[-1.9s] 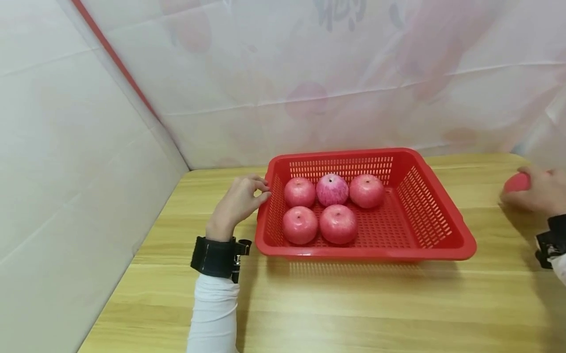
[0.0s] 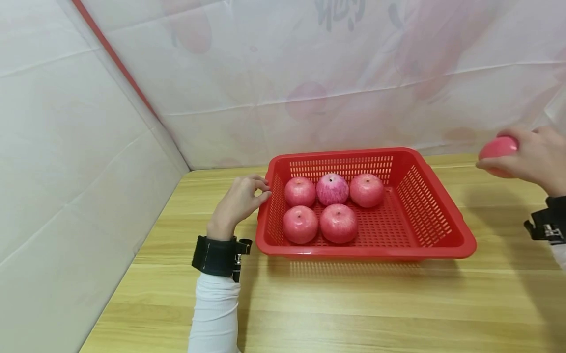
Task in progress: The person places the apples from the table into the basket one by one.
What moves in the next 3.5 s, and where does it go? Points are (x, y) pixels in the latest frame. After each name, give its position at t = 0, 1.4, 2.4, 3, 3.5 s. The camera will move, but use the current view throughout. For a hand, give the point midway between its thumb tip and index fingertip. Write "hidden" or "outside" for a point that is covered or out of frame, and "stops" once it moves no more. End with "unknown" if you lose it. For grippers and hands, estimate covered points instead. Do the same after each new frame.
red apple: (500, 157) (475, 148) (458, 145) (443, 150) (433, 152)
right hand: (505, 147) (473, 145) (456, 142) (441, 146) (429, 148)

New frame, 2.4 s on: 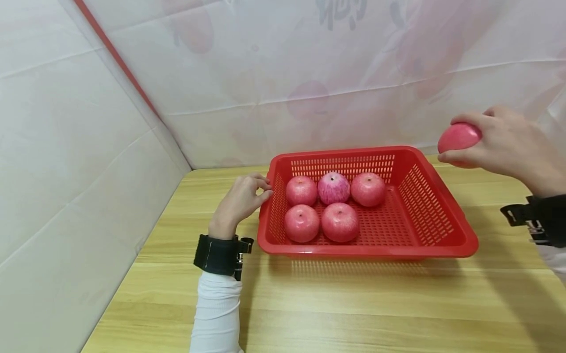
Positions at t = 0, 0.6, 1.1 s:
red apple: (460, 144) (445, 149) (435, 151)
right hand: (459, 141) (443, 145) (431, 147)

